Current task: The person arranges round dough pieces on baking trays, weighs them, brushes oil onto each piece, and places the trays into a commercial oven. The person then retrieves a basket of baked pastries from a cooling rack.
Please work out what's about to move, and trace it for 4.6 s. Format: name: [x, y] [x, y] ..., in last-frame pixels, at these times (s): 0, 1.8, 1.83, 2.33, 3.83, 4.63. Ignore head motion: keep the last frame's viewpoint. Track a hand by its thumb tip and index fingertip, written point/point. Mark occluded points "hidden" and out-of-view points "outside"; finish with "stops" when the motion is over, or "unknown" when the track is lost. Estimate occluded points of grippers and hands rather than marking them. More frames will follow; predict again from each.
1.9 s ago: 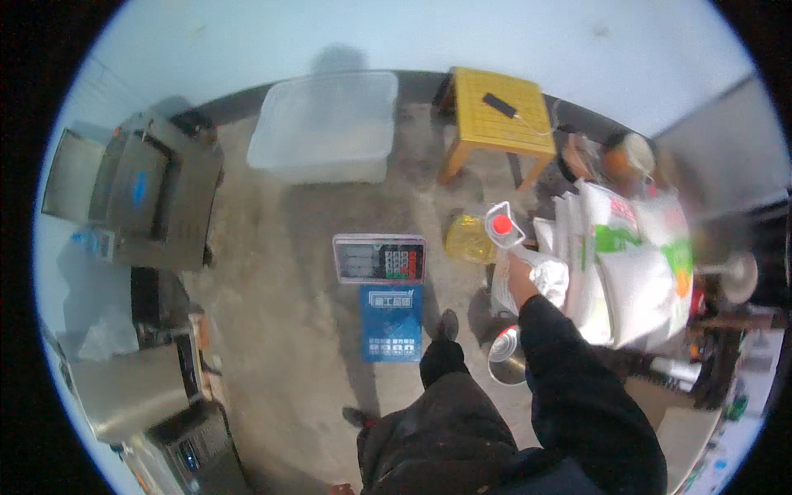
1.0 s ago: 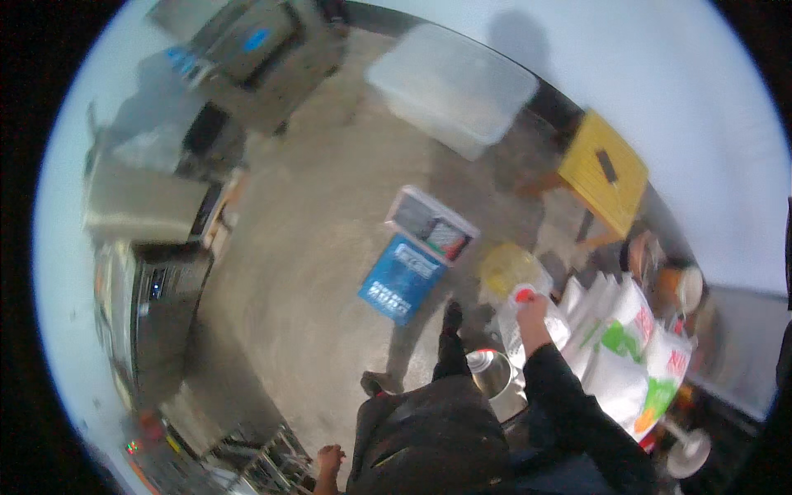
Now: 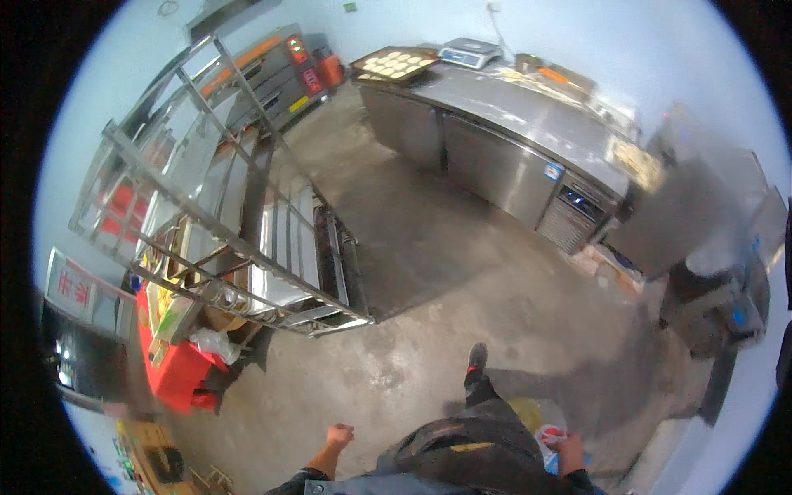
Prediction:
large clear plastic oil jug: [536, 424] [345, 129] [338, 135] [349, 121] [350, 114] hidden
red jug cap: [552, 437] [344, 117] [338, 123] [343, 109] hidden [408, 75]
left hand: [356, 427]/[355, 429] [285, 171]/[287, 173] [279, 171]/[282, 173] [268, 137]/[270, 141] [304, 108]/[303, 111] [344, 119]/[344, 118]
right hand: [548, 437]/[562, 428] [345, 119]/[342, 124] [343, 122]/[340, 127] [349, 115]/[350, 119] [335, 114]/[338, 112] [426, 98]/[431, 100]

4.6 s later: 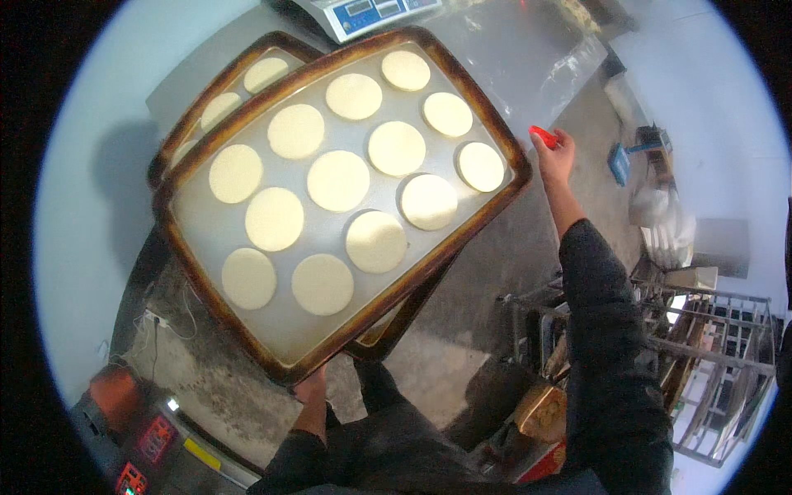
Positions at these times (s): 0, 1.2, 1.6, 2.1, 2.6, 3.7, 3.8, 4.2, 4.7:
large clear plastic oil jug: hidden [270, 440] outside [259, 456] [323, 413] [281, 387] stops
red jug cap: [542, 137] [508, 129] stops
left hand: [325, 359]/[301, 363] outside unknown
right hand: [534, 133]/[557, 130] [344, 393]/[328, 396] [288, 388]/[268, 388] [365, 428]/[343, 415] [405, 453]/[393, 439] [344, 449]/[341, 454] [344, 450]/[342, 454] [335, 455]/[333, 464] [329, 453]/[329, 459]

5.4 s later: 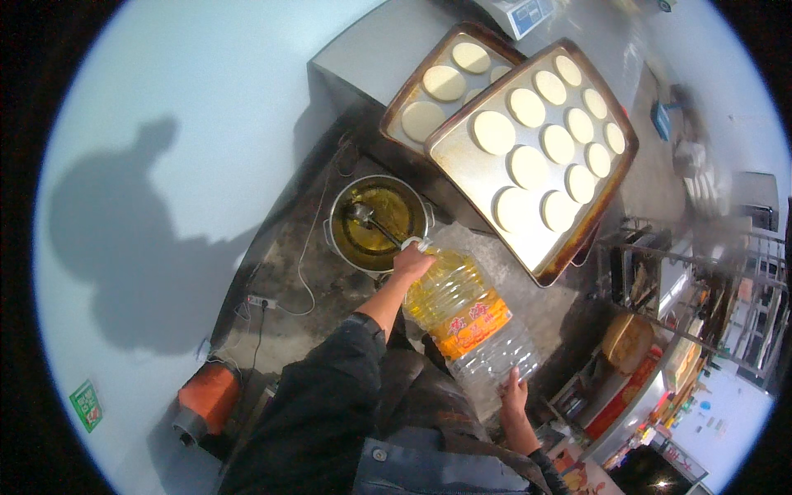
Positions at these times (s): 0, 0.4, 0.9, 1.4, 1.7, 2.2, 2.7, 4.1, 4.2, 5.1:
large clear plastic oil jug: [468, 319] [467, 320] [468, 319] [468, 311] [464, 315] [484, 358] [520, 331] [479, 278] [480, 275] [480, 285]
red jug cap: [625, 116] [625, 116] [625, 116] [625, 116] [625, 116] [625, 116] [625, 116] [506, 290] [504, 293] [500, 275]
left hand: [434, 258]/[417, 245] [431, 260]/[414, 246] [433, 258]/[415, 244] [438, 263]/[423, 250] [449, 288]/[436, 278] [507, 415]/[499, 403] [548, 392]/[534, 381] [514, 304]/[507, 296] [515, 302]/[509, 294] [517, 337]/[504, 324]
right hand: [516, 367]/[511, 379] [515, 367]/[510, 377] [516, 368]/[512, 378] [528, 358]/[503, 360] [517, 344]/[491, 347] [514, 341]/[496, 347] [659, 211]/[656, 216] [508, 296]/[507, 287] [507, 295]/[501, 290] [495, 263]/[513, 255]

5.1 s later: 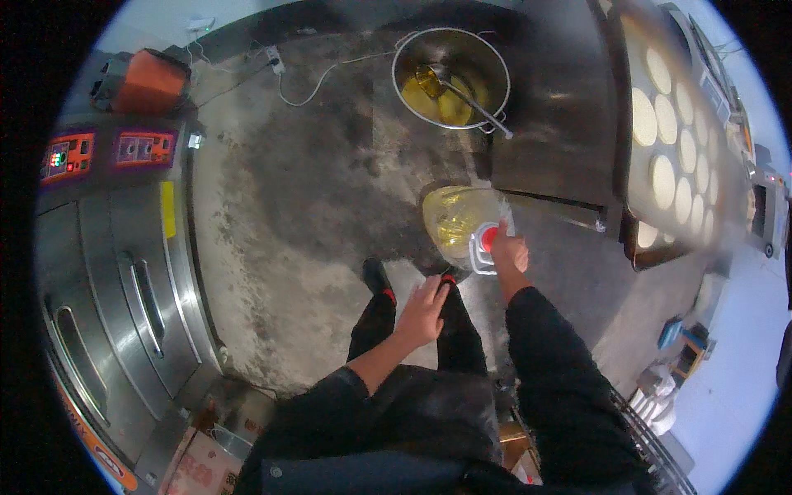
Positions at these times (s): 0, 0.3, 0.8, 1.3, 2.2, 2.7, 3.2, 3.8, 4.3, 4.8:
large clear plastic oil jug: [465, 225] [465, 225] [465, 225] [505, 253] hidden hidden hidden hidden hidden hidden
red jug cap: [491, 239] [489, 237] [494, 247] [556, 282] hidden hidden hidden hidden hidden hidden
long-handled steel ladle: [460, 95] [460, 95] [460, 95] [460, 95] [460, 95] [448, 84] [443, 95] [455, 112] [454, 117] [456, 101]
steel oil pot with handles: [450, 79] [450, 79] [450, 79] [450, 79] [450, 79] [443, 78] [461, 79] [473, 84] [465, 90] [456, 80]
left hand: [441, 318]/[447, 285] [365, 328]/[359, 302] [327, 349]/[316, 326] [318, 323]/[311, 307] [366, 157]/[354, 153] [377, 86]/[365, 86] [394, 94]/[385, 94] [405, 88]/[398, 87] [403, 76]/[397, 74] [331, 95]/[329, 92]
right hand: [502, 221]/[519, 239] [480, 235]/[507, 228] [486, 275]/[492, 258] [558, 280]/[566, 278] [516, 283]/[522, 286] [466, 145]/[476, 145] [431, 134]/[417, 142] [427, 145]/[418, 154] [420, 174]/[422, 187] [428, 188]/[431, 200]

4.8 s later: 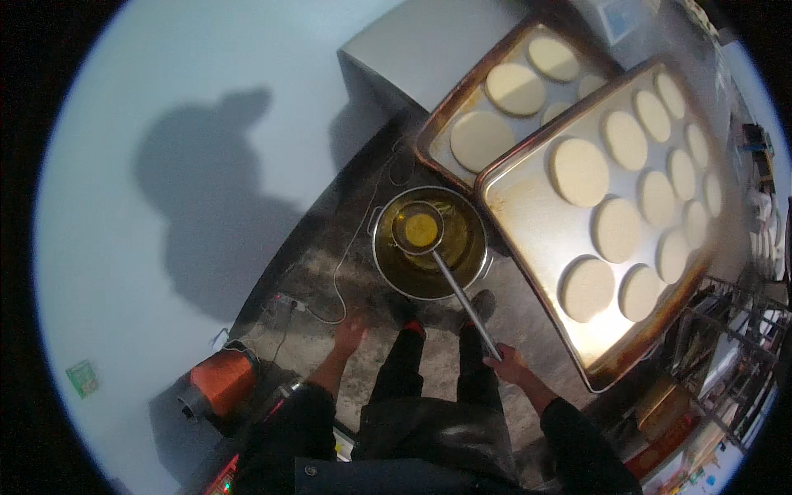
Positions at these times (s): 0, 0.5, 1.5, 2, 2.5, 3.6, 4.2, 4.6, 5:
long-handled steel ladle: [445, 272] [474, 305] [508, 377] [500, 397] [610, 419] [765, 295] [761, 299] [758, 318] [736, 385]
left hand: [364, 324]/[360, 317] [389, 434]/[387, 430] [421, 444]/[423, 441] [422, 439]/[422, 435] [421, 430]/[419, 426] [416, 438]/[415, 438] [410, 438]/[410, 438] [407, 434]/[406, 433] [401, 429]/[400, 429]
right hand: [483, 360]/[491, 357] [532, 404]/[539, 396] [583, 468]/[592, 461] [577, 487]/[586, 477] outside/[637, 492] [731, 374]/[730, 380] [712, 400]/[728, 390] [685, 422]/[690, 421] outside

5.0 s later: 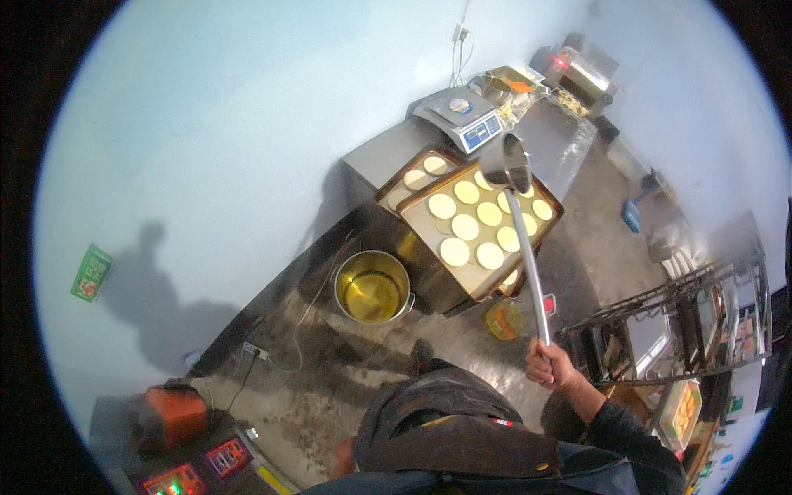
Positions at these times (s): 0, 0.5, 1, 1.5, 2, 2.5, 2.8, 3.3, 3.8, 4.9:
long-handled steel ladle: [520, 223] [386, 303] [393, 304] [389, 307] [384, 307] [380, 295] [378, 299] [394, 313] [436, 289] [555, 209]
left hand: [356, 434]/[356, 437] [333, 399]/[337, 405] [350, 320]/[343, 331] [355, 321]/[353, 328] [357, 325]/[353, 329] [350, 315]/[348, 318] [342, 326]/[342, 330] [325, 354]/[324, 360] [320, 360]/[321, 366] [439, 286]/[437, 290]
right hand: [544, 340]/[537, 355] [451, 359]/[461, 367] [414, 340]/[422, 351] [402, 337]/[407, 345] [392, 331]/[391, 340] [394, 330]/[398, 338] [406, 344]/[413, 351] [436, 377]/[441, 388] [519, 370]/[517, 384] [596, 273]/[601, 282]

